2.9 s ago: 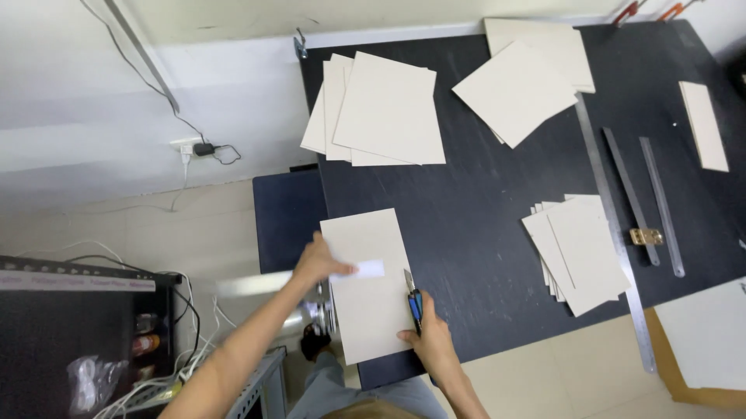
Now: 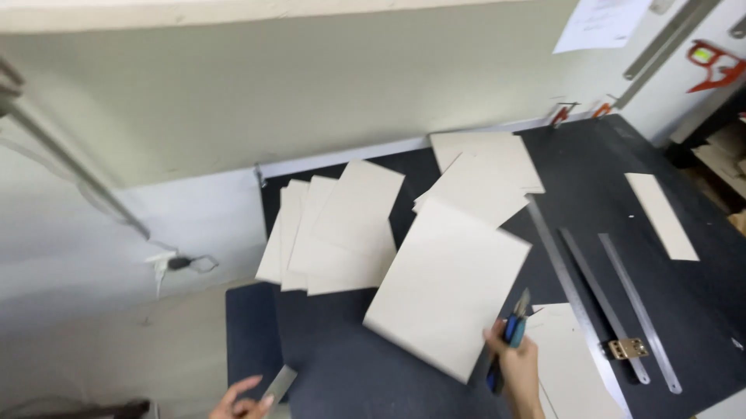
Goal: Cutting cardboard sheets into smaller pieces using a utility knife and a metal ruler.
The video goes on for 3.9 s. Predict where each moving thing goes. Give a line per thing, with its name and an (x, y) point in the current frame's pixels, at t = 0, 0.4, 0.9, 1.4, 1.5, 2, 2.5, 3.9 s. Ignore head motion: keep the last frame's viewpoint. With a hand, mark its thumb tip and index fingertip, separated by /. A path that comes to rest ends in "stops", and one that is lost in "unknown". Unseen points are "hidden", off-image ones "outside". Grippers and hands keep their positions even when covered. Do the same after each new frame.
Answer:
blue utility knife: (512, 334) (410, 418) (375, 394) (326, 409) (325, 406) outside outside outside
combination square: hidden outside outside outside outside (222, 386) outside outside
wide cardboard sheet: (449, 289) outside outside outside outside (334, 402) (329, 398) (335, 396)
right hand: (483, 330)/(490, 329) outside (365, 405)/(377, 381) outside/(332, 387) outside/(333, 390) outside/(366, 414) outside/(360, 414) outside

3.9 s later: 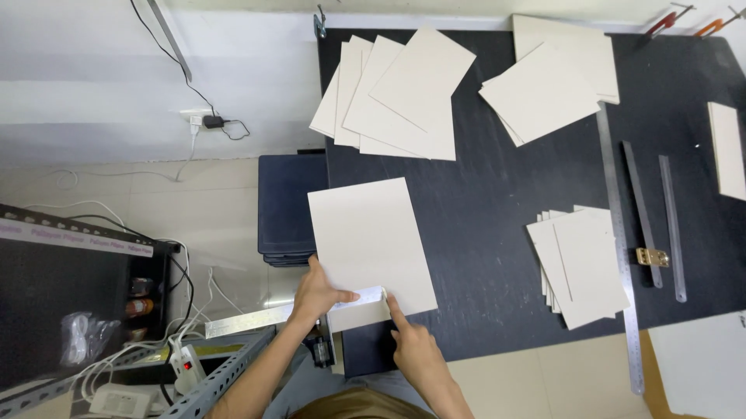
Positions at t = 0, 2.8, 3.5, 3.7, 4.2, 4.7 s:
blue utility knife: (390, 311) (516, 208) (394, 218) (396, 224) (381, 238) (390, 251)
combination square: (291, 313) (314, 266) (283, 244) (286, 236) stops
wide cardboard sheet: (371, 251) (417, 65) stops
cardboard sheet: (541, 92) (464, 165) (377, 282) stops
left hand: (359, 297)/(323, 265) (307, 263)/(301, 267) (348, 223)/(326, 212) stops
right hand: (397, 338)/(389, 294) (493, 205)/(506, 206) (390, 223)/(399, 204) (388, 229)/(400, 211) (383, 254)/(388, 224) (392, 262)/(391, 232)

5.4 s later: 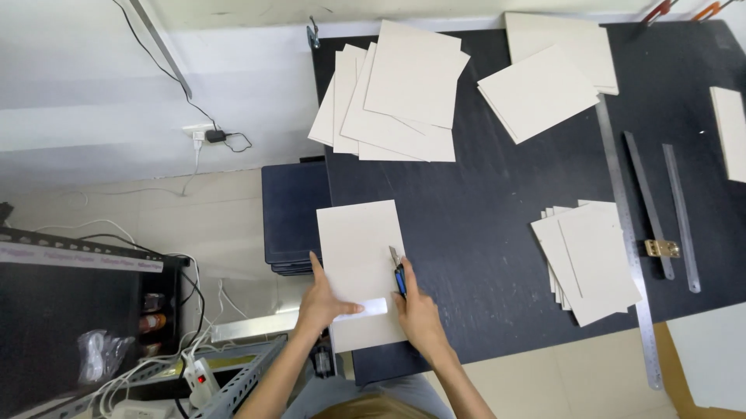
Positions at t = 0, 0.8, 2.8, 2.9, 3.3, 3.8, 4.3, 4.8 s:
blue utility knife: (401, 279) (399, 349) (569, 129) (568, 134) (443, 275) (399, 241) (408, 240) (386, 257)
combination square: (295, 321) (296, 337) hidden hidden (330, 276) (291, 256) stops
cardboard sheet: (364, 274) (369, 274) (415, 83) stops
cardboard sheet: (540, 92) (540, 92) (542, 101) (537, 105) (387, 272) (381, 297) stops
left hand: (365, 309)/(306, 253) (368, 323)/(318, 269) unknown
right hand: (397, 297)/(406, 258) (413, 382)/(399, 335) (550, 126)/(554, 132) (546, 130)/(551, 134) (436, 287)/(437, 281) (400, 251)/(407, 227) (398, 253)/(414, 246) (389, 274)/(397, 250)

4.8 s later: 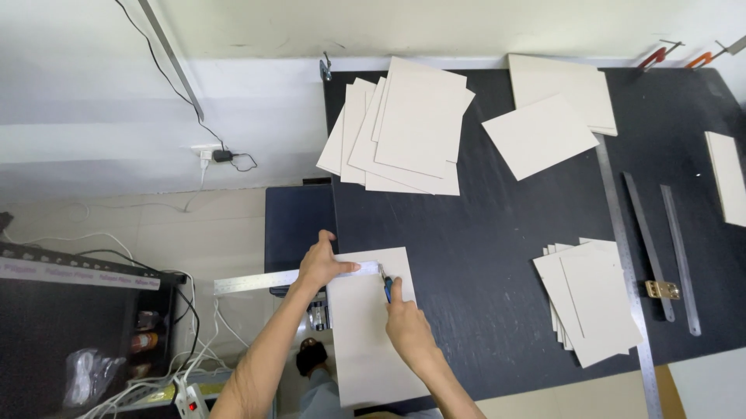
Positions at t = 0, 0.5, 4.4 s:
blue utility knife: (388, 289) (411, 315) (491, 258)
combination square: (295, 278) (294, 254) (331, 294)
cardboard sheet: (377, 326) (372, 306) (414, 149)
cardboard sheet: (540, 135) (540, 135) (444, 253)
left hand: (361, 268)/(335, 240) (360, 250)/(327, 207) (329, 297)/(325, 275)
right hand: (390, 306)/(399, 282) (398, 340)/(416, 320) (470, 259)/(473, 244)

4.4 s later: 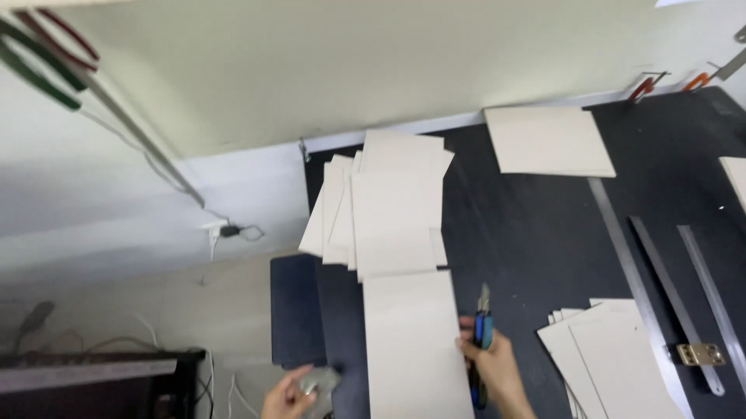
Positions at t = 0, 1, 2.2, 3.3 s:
blue utility knife: (481, 338) (402, 354) (393, 397) outside
combination square: (317, 388) (290, 353) (294, 347) outside
cardboard sheet: (416, 349) (373, 409) (376, 406) (372, 395)
left hand: (315, 391)/(310, 365) (345, 359)/(317, 314) (343, 354)/(314, 316) outside/(303, 398)
right hand: (458, 341)/(461, 323) (392, 370)/(398, 348) (389, 409)/(397, 372) outside

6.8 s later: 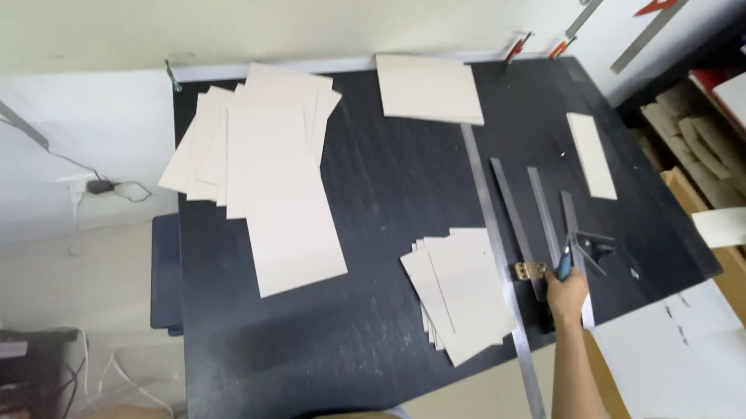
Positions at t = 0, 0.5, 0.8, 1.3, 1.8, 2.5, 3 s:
blue utility knife: (564, 265) (523, 294) (524, 302) (551, 307) (453, 363) (418, 378) (406, 372)
long steel ruler: (501, 268) (498, 250) (504, 259) (511, 250) (390, 284) (376, 312) (373, 310)
cardboard sheet: (294, 227) (294, 227) (294, 227) (301, 229) (367, 296) stops
right hand: (551, 270)/(558, 271) (508, 296)/(531, 302) (509, 302)/(529, 312) (532, 315)/(543, 308) (427, 371)/(434, 366) (417, 401)/(423, 369) (410, 406)/(413, 360)

